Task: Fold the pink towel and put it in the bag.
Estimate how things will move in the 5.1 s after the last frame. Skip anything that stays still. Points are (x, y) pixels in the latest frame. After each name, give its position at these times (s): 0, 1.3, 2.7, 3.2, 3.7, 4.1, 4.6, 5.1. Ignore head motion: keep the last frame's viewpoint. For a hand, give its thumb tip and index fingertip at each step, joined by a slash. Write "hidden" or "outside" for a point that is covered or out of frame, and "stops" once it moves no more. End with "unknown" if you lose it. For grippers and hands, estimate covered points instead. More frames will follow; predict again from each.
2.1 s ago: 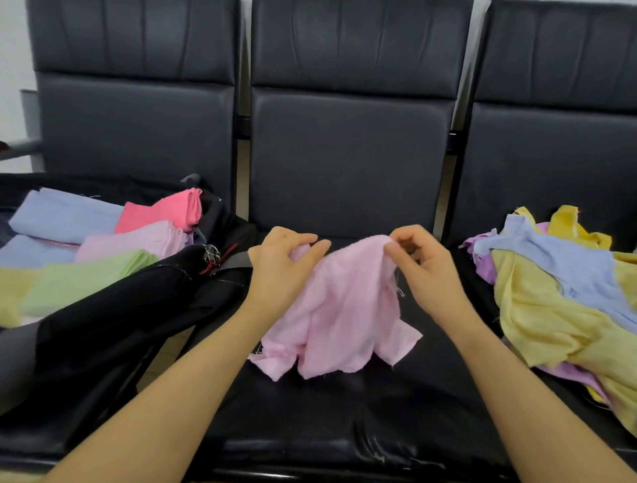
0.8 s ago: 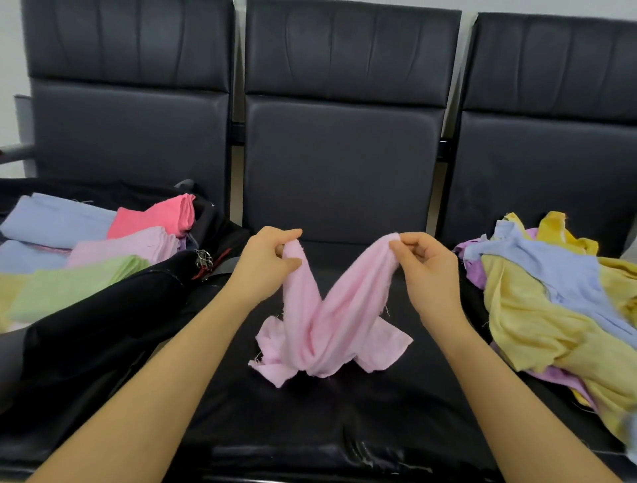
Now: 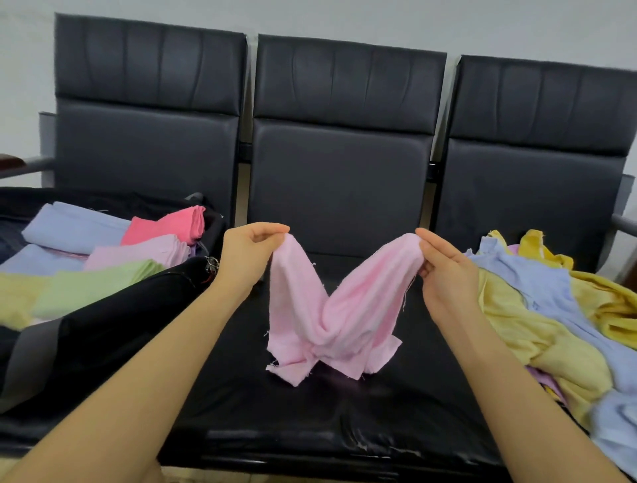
pink towel: (336, 319) (392, 260) (385, 270) (382, 282) (383, 270) (378, 259) (372, 257) (379, 253)
left hand: (278, 234)/(285, 224) (260, 108)/(265, 95) (367, 168)/(380, 155) (309, 139)/(315, 118) (281, 145)/(283, 125) (291, 143)/(289, 119) (276, 143)/(284, 137) (274, 122)/(282, 114)
right hand: (417, 247)/(415, 232) (524, 135)/(540, 108) (442, 157)/(435, 169) (497, 186)/(508, 155) (510, 190)/(519, 158) (523, 189)/(536, 154) (520, 186)/(509, 180) (540, 159)/(547, 137)

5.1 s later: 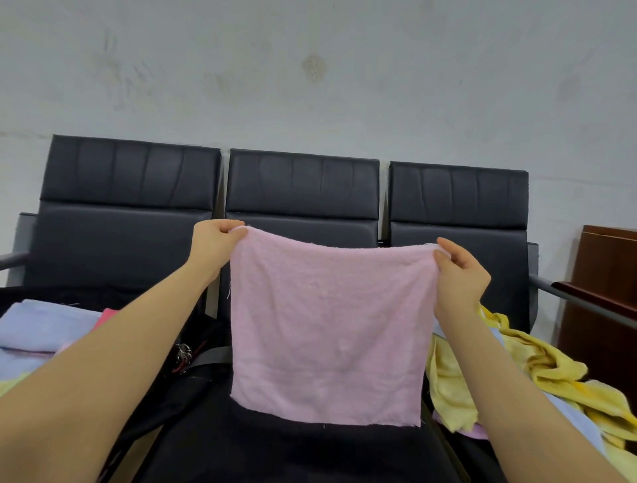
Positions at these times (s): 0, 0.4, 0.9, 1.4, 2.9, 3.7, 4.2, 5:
pink towel: (331, 332) (334, 323) (318, 342) (324, 309) (322, 379) (314, 394) (315, 398) (312, 421)
left hand: (243, 231)/(249, 224) (235, 204)/(234, 190) (226, 224)/(227, 225) (221, 218)/(224, 224) (234, 339)/(231, 346) (236, 360)/(230, 358) (274, 391)/(270, 369) (252, 400)/(246, 379)
right hand: (437, 253)/(439, 238) (456, 223)/(462, 208) (442, 252)/(436, 247) (442, 237)/(440, 232) (413, 337)/(409, 337) (385, 341)/(383, 343) (346, 389)/(343, 367) (329, 403)/(325, 386)

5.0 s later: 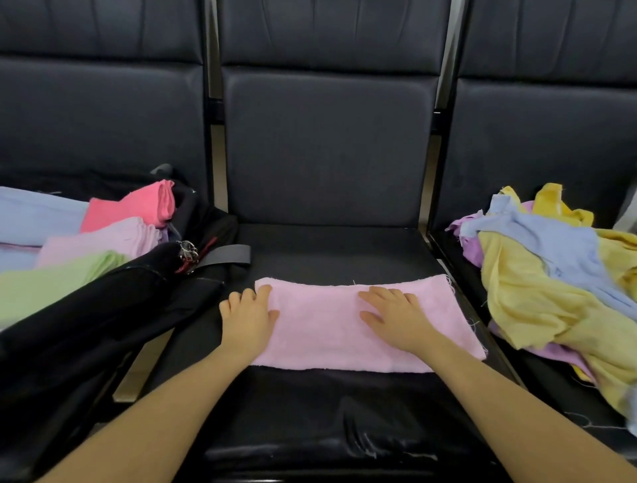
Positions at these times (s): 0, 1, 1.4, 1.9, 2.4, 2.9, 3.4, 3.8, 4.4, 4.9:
pink towel: (343, 327) (365, 335) (381, 335) (350, 318) (344, 311) (353, 313) (352, 312) (352, 308) (363, 313) (364, 315)
left hand: (274, 303)/(266, 281) (368, 276)/(367, 260) (392, 291)/(388, 272) (324, 315)/(329, 294) (321, 317)/(326, 311) (342, 345)/(340, 348) (341, 345)/(335, 346) (352, 346)/(329, 334) (335, 333)/(327, 329) (324, 310)/(322, 310)
right hand: (363, 310)/(358, 290) (399, 318)/(397, 305) (420, 300)/(417, 283) (372, 307)/(370, 288) (349, 304)/(342, 287) (390, 324)/(386, 317) (387, 343)/(386, 338) (392, 317)/(392, 323) (401, 303)/(399, 304) (393, 335)/(400, 320)

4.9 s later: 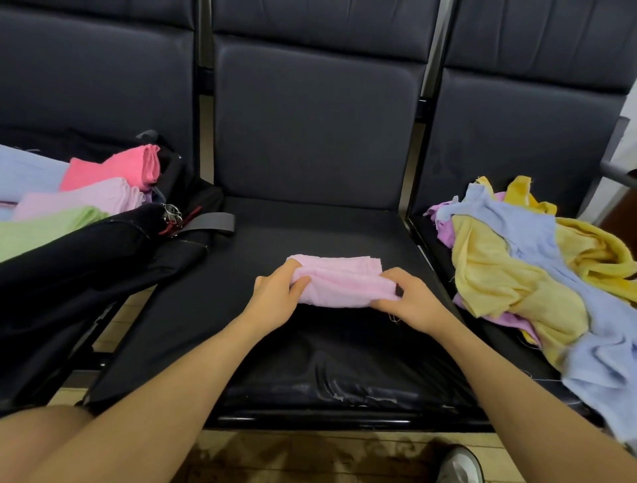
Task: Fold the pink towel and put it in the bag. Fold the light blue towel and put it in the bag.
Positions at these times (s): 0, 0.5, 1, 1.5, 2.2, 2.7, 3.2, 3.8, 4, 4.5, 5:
pink towel: (340, 282) (334, 287) (329, 296) (313, 275) (128, 193) (24, 238) (16, 264) (16, 267) outside stops
left hand: (303, 275)/(301, 276) (299, 256)/(289, 254) (305, 267)/(286, 263) (273, 254)/(259, 245) outside outside outside outside outside (289, 184)/(293, 168) (489, 248)/(489, 241)
right hand: (366, 300)/(374, 288) (371, 270)/(381, 268) (356, 277)/(371, 269) (340, 257)/(354, 245) (73, 143)/(101, 130) outside outside outside (24, 197)/(48, 188) (328, 200)/(332, 201) (520, 269)/(535, 268)

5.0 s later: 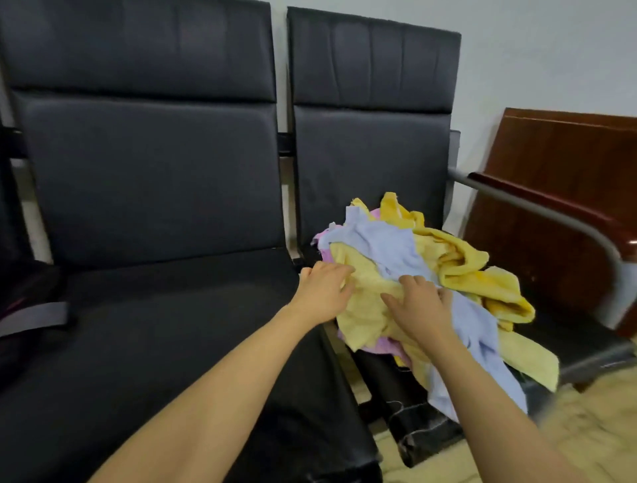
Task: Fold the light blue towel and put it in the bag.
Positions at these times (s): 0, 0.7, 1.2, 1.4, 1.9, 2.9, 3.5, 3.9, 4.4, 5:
light blue towel: (438, 294) (448, 298) (400, 316) (336, 327) (243, 363) (227, 349) (157, 357) (119, 363) (105, 375) (84, 383)
left hand: (352, 278)/(355, 268) (408, 251)/(414, 262) (348, 234)/(344, 247) (273, 262)/(274, 272) (147, 362)/(160, 352) (150, 333)/(140, 333) (75, 265)/(100, 253) (136, 266)/(148, 266) (112, 263)/(94, 297) (81, 259)/(78, 292)
right hand: (385, 290)/(401, 284) (438, 256)/(432, 260) (372, 259)/(372, 268) (296, 283)/(300, 282) (231, 341)/(237, 348) (211, 317)/(218, 321) (191, 264)/(177, 267) (150, 257)/(137, 261) (130, 285)/(131, 289) (111, 307)/(114, 299)

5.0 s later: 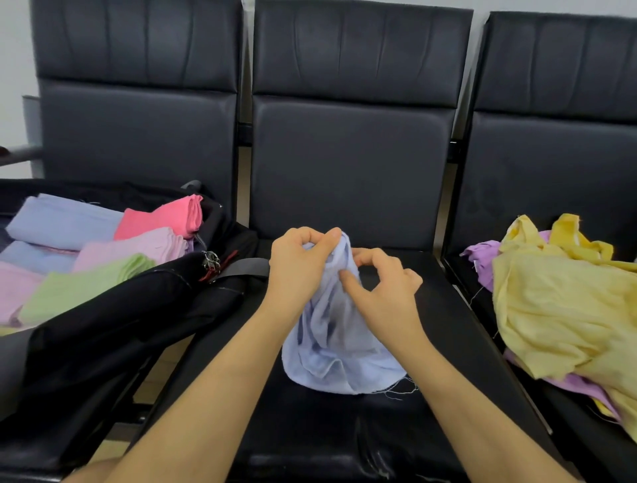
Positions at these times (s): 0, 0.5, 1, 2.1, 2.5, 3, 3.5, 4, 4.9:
light blue towel: (336, 324) (355, 317) (354, 323) (343, 308) (353, 288) (353, 260) (346, 280) (373, 309) (348, 309)
left hand: (333, 227)/(330, 252) (346, 236)/(350, 221) (353, 232)/(350, 260) (279, 226)/(280, 206) (286, 169)/(286, 180) (270, 90)/(276, 74) (253, 117)/(251, 101) (246, 167)/(255, 168) (333, 162)/(343, 144)
right hand: (343, 270)/(346, 264) (410, 234)/(417, 217) (371, 259)/(379, 241) (434, 230)/(449, 221) (484, 154)/(478, 153) (535, 78)/(540, 62) (522, 147)/(526, 120) (501, 170)/(497, 162) (363, 198)/(352, 194)

